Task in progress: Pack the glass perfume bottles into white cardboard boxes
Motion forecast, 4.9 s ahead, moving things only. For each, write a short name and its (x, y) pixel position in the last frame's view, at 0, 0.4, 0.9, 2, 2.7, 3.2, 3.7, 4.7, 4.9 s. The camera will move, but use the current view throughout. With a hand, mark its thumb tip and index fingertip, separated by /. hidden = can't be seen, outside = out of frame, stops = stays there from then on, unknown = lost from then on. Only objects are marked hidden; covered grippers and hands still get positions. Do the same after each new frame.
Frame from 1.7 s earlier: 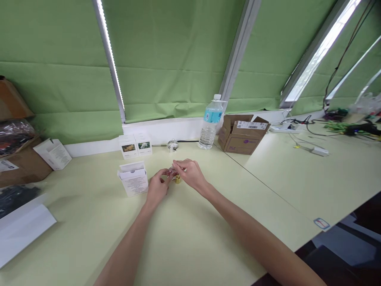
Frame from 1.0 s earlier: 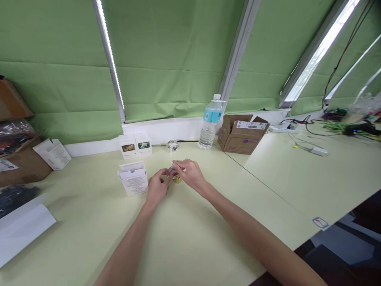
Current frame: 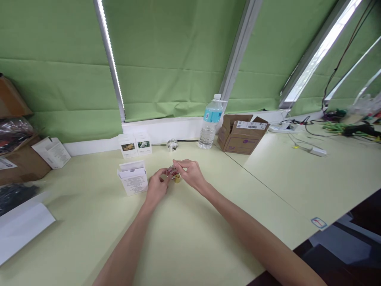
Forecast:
pink glass perfume bottle: (173, 172) (172, 172) (173, 172) (174, 171) (172, 173) (174, 172) (176, 173) (130, 167) (128, 167)
gold perfume cap: (177, 180) (177, 180) (177, 180) (179, 177) (175, 164) (175, 163) (177, 165) (133, 162) (131, 161)
left hand: (172, 176)/(172, 172) (172, 175)/(172, 172) (172, 175)/(171, 172) (172, 176)/(171, 172) (172, 175)/(173, 173) (172, 175)/(172, 172) (147, 180)/(146, 170) (126, 181)/(129, 176) (127, 181)/(127, 176)
right hand: (176, 164)/(171, 171) (175, 165)/(171, 169) (176, 166)/(172, 161) (179, 176)/(182, 178) (176, 163)/(173, 163) (179, 169)/(175, 160) (176, 174)/(179, 173) (132, 173)/(136, 167) (132, 172)/(131, 164)

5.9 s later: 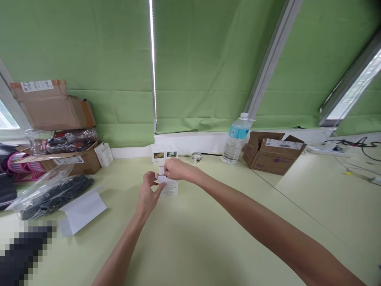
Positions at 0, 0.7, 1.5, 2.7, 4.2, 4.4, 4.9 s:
left hand: (164, 184)/(156, 174) (164, 184)/(160, 178) (163, 181)/(166, 178) (165, 180)/(167, 174) (169, 190)/(166, 190) (169, 189)/(166, 186) (161, 189)/(158, 182)
right hand: (169, 175)/(169, 178) (170, 178)/(169, 182) (176, 178)/(174, 175) (177, 179)/(172, 172) (167, 201)/(171, 183) (169, 198)/(169, 193) (171, 187)/(169, 183)

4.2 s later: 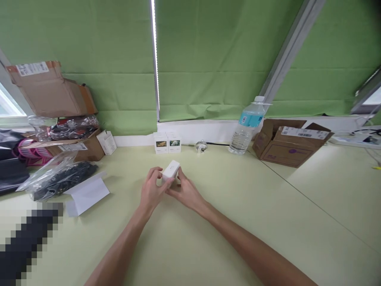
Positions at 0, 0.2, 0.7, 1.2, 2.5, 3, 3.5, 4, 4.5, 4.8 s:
white box with red flower picture: (171, 174) (171, 176) (167, 172) (162, 148) stops
white perfume box with printed text: (107, 143) (107, 143) (107, 143) (107, 143) (107, 142) (111, 143) (158, 163) (169, 174) stops
left hand: (170, 179)/(166, 179) (170, 178)/(167, 175) (162, 177)/(159, 170) (155, 172)/(156, 176) (108, 148)/(107, 137) (111, 145)/(107, 143) (151, 161)/(151, 156) (143, 176)/(145, 169) (94, 182)/(88, 173) (86, 185)/(87, 183)
right hand: (168, 190)/(172, 172) (169, 187)/(170, 182) (172, 176)/(171, 172) (166, 154)/(168, 153) (158, 180)/(163, 191) (158, 179)/(162, 189) (166, 177)/(173, 161) (175, 182)/(174, 175) (187, 189)/(186, 182) (188, 190)/(186, 184)

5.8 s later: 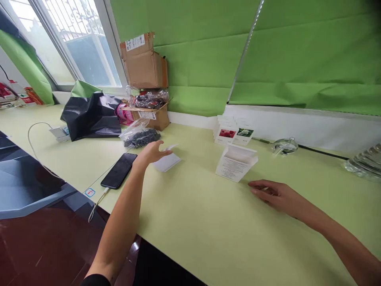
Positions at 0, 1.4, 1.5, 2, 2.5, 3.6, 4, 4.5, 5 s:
white folded cardboard insert: (166, 160) (236, 195) (236, 193) (244, 194) (251, 192) (282, 139) (283, 143) (270, 145) (268, 144)
left hand: (171, 153)/(165, 145) (219, 204)/(213, 184) (227, 213)/(215, 186) (237, 220)/(210, 180) (240, 222)/(215, 169) (237, 164)/(240, 156) (238, 165)/(233, 155) (235, 165)/(228, 155) (234, 163)/(233, 158)

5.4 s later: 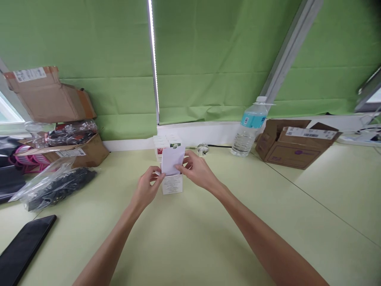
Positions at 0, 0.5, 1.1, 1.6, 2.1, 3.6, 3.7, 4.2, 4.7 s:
white perfume box with printed text: (172, 184) (171, 184) (173, 183) (170, 182) (171, 176) (168, 167) stops
white folded cardboard insert: (173, 160) (171, 162) (171, 166) (170, 170) (170, 165) (167, 159) stops
clear glass perfume bottle: (202, 149) (202, 149) (202, 149) (202, 149) (202, 149) (205, 158) (201, 165) (183, 186) (183, 185)
left hand: (164, 175)/(163, 174) (162, 173)/(161, 167) (165, 176)/(161, 161) (165, 178)/(167, 176) (166, 179)/(165, 168) (172, 184)/(169, 181) (180, 188)/(177, 185) (184, 190)/(179, 184) (183, 190)/(180, 186)
right hand: (177, 166)/(178, 159) (181, 166)/(178, 157) (181, 162)/(178, 165) (180, 181)/(175, 176) (215, 149)/(213, 147) (209, 160)/(208, 156) (205, 167)/(203, 162) (194, 177)/(190, 176) (206, 156)/(204, 152)

